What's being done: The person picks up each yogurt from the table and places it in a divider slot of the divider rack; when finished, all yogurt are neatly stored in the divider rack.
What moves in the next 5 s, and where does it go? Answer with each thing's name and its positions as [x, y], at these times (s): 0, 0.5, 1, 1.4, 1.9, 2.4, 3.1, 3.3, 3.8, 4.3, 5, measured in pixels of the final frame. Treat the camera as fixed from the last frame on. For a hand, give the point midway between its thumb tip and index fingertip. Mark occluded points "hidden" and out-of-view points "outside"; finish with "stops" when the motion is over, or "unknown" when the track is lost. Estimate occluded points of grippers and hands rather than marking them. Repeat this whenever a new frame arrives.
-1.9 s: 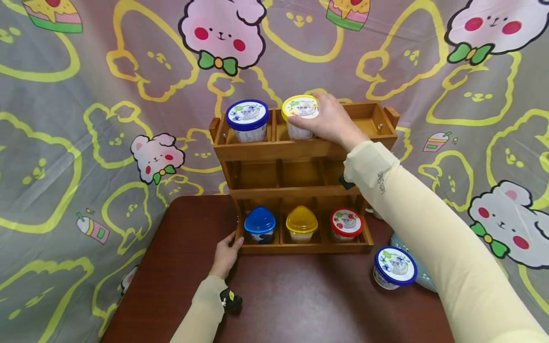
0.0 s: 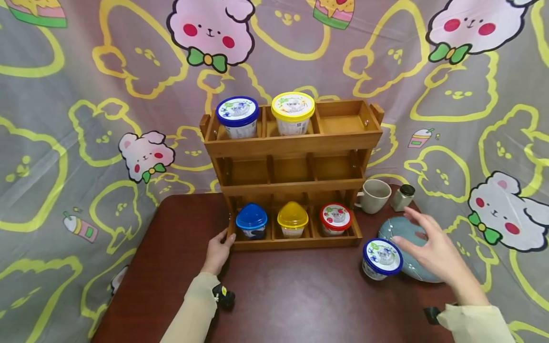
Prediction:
yogurt cup with dark blue lid: [381, 260] [381, 260] [381, 258] [380, 257] [379, 257] [380, 258] [390, 250] [394, 238] [414, 168] [380, 102] [350, 108]
right hand: [399, 222] [400, 264] [391, 260] [384, 255] [382, 254] [383, 254] [393, 248] [398, 234] [419, 165] [384, 94] [352, 96]

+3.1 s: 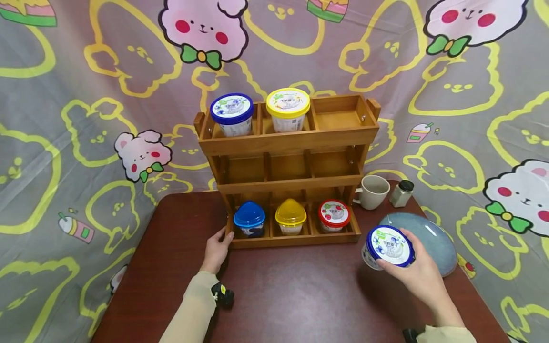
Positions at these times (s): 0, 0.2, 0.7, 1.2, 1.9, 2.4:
yogurt cup with dark blue lid: [387, 248] [391, 235] [409, 163] [374, 96] [344, 103] [345, 108]
right hand: [392, 245] [396, 231] [415, 161] [379, 88] [348, 91] [348, 95]

